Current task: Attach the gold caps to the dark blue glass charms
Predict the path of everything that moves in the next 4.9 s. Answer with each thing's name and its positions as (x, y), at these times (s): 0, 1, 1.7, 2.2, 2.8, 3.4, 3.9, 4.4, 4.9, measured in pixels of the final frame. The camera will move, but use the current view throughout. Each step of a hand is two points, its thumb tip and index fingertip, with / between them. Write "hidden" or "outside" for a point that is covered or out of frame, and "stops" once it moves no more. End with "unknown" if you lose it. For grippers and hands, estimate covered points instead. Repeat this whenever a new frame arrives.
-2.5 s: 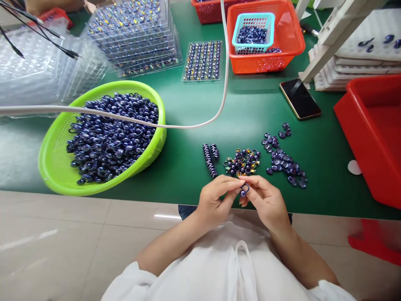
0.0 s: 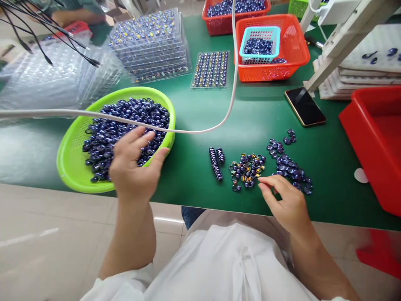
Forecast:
dark blue and gold hinged charm: hidden (254, 182) (254, 185) (255, 185) (264, 184) hidden hidden (250, 203) (248, 202)
left hand: (165, 149)/(150, 130) (248, 187)/(255, 180) (247, 191)/(253, 194) (249, 192)/(256, 197) (261, 201)/(264, 188) (255, 206)/(252, 199) (251, 206)/(250, 206) (223, 181)/(225, 173) (212, 179)/(219, 176)
right hand: (261, 186)/(256, 180) (260, 186)/(257, 182) (261, 182)/(261, 187) (264, 179)/(262, 182) (270, 184)/(267, 185) (252, 206)/(248, 198) (253, 207)/(245, 202) (256, 205)/(253, 206) (254, 203)/(251, 205)

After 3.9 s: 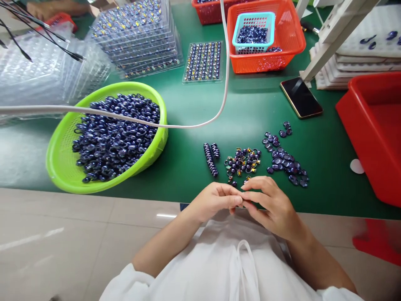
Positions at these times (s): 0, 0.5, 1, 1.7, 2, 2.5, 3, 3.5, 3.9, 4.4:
dark blue and gold hinged charm: hidden (245, 198) (243, 197) (244, 184) (242, 189) (247, 186) (245, 186) stops
small dark blue insert: (216, 176) (216, 176) (212, 173) (243, 177) hidden hidden hidden hidden hidden hidden
left hand: (245, 201)/(246, 201) (218, 177)/(220, 169) (207, 176)/(215, 172) (244, 183)/(241, 180) (243, 188)/(246, 178) (248, 193)/(249, 185) (247, 191)/(250, 184) (244, 192)/(247, 186) (244, 192)/(250, 188) (244, 183)/(243, 179)
right hand: (248, 202)/(240, 198) (252, 199)/(247, 201) (249, 198)/(245, 199) (250, 193)/(247, 191) (247, 196)/(244, 195) (251, 184)/(250, 183) (251, 187)/(251, 191) (248, 189)/(250, 193) (246, 187)/(252, 192) (252, 186)/(250, 185)

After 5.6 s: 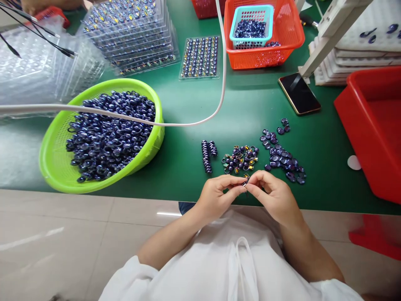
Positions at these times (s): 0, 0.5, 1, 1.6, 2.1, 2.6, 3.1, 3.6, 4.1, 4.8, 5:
dark blue and gold hinged charm: (246, 184) (239, 186) (241, 186) (238, 188) (245, 190) (246, 190) (245, 189) (244, 189) (245, 192) (244, 188) (243, 186)
left hand: (246, 189)/(249, 182) (242, 181)/(242, 178) (244, 181)/(244, 178) (245, 179)/(244, 176) (247, 183)/(245, 180) (248, 188)/(248, 183) (243, 189)/(247, 183) (242, 190)/(247, 184) (242, 190)/(247, 186) (240, 185)/(246, 183) (238, 183)/(244, 181)
right hand: (246, 184)/(249, 187) (249, 195)/(244, 191) (247, 196)/(235, 194) (255, 194)/(243, 190) (253, 191)/(245, 187) (253, 190)/(246, 183) (253, 189)/(246, 185) (251, 189)/(245, 186) (250, 189)/(247, 188) (291, 176)/(289, 176) (292, 179)/(296, 174)

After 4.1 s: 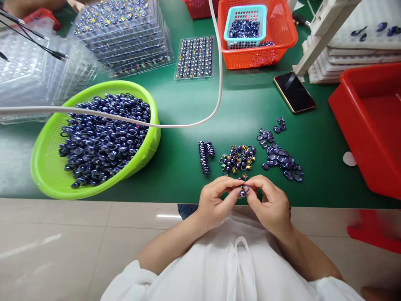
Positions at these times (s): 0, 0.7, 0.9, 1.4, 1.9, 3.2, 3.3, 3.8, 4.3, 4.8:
dark blue and gold hinged charm: (244, 191) (242, 188) (242, 185) (239, 184) (248, 190) (240, 185) (240, 185) (244, 184) (242, 191) (243, 182)
dark blue oval cap: hidden hidden hidden (276, 176) (262, 185) (243, 181) (243, 181) hidden hidden hidden
left hand: (240, 190)/(246, 185) (238, 185)/(245, 182) (236, 183)/(242, 180) (235, 182)/(240, 179) (245, 188)/(251, 184) (238, 183)/(242, 176) (238, 183)/(242, 176) (239, 187)/(247, 177) (238, 189)/(246, 185) (241, 188)/(246, 177)
right hand: (248, 188)/(245, 188) (289, 174)/(286, 174) (290, 177)/(293, 173) (283, 180)/(279, 176) (267, 186)/(263, 189) (247, 186)/(245, 182) (247, 186)/(246, 182) (246, 183)/(244, 179) (243, 187)/(241, 182) (246, 184)/(244, 179)

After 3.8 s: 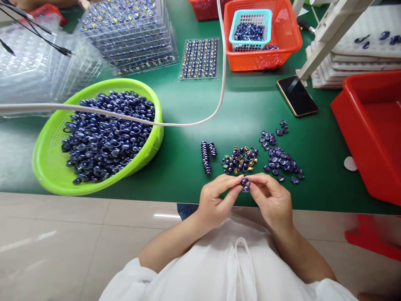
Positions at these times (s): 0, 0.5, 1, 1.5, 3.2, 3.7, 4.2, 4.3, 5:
dark blue and gold hinged charm: (246, 186) (244, 192) (245, 184) (245, 194) hidden hidden hidden hidden hidden
dark blue and gold hinged charm: hidden hidden hidden hidden hidden (248, 182) (245, 182) (246, 182) (242, 190)
left hand: (241, 188)/(250, 179) (240, 190)/(248, 187) (243, 189)/(248, 179) (247, 191)/(242, 192) unknown
right hand: (248, 184)/(246, 180) (245, 189)/(243, 183) (248, 185)/(246, 181) (246, 192)/(244, 183) (259, 177)/(253, 171) (251, 181)/(248, 182) (250, 186)/(249, 184) (250, 188)/(249, 185) (246, 194)/(241, 188)

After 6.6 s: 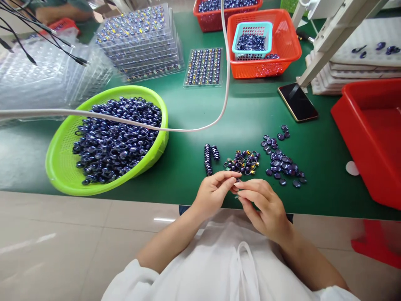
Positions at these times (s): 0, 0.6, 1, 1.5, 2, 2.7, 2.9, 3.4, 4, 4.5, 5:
dark blue and gold hinged charm: (237, 194) (245, 191) (244, 193) (244, 189) (244, 189) (245, 191) (246, 192) (247, 193) (251, 186) (249, 187) (247, 194)
left hand: (237, 179)/(241, 177) (245, 193)/(251, 185) (245, 197)/(252, 190) (244, 194)/(250, 185) (240, 187)/(240, 186) (246, 190)/(248, 185) (249, 196)/(250, 189) (246, 191)/(245, 190) (248, 190)/(247, 183) (248, 194)/(248, 188) (245, 189)/(243, 184)
right hand: (244, 200)/(237, 198) (249, 191)/(250, 194) (248, 192)/(249, 197) (244, 188)/(248, 192) (249, 192)/(247, 186) (250, 191)/(249, 192) (249, 190)/(253, 193) (255, 196)/(248, 188) (254, 191)/(256, 191) (249, 191)/(249, 189) (252, 195)/(248, 193)

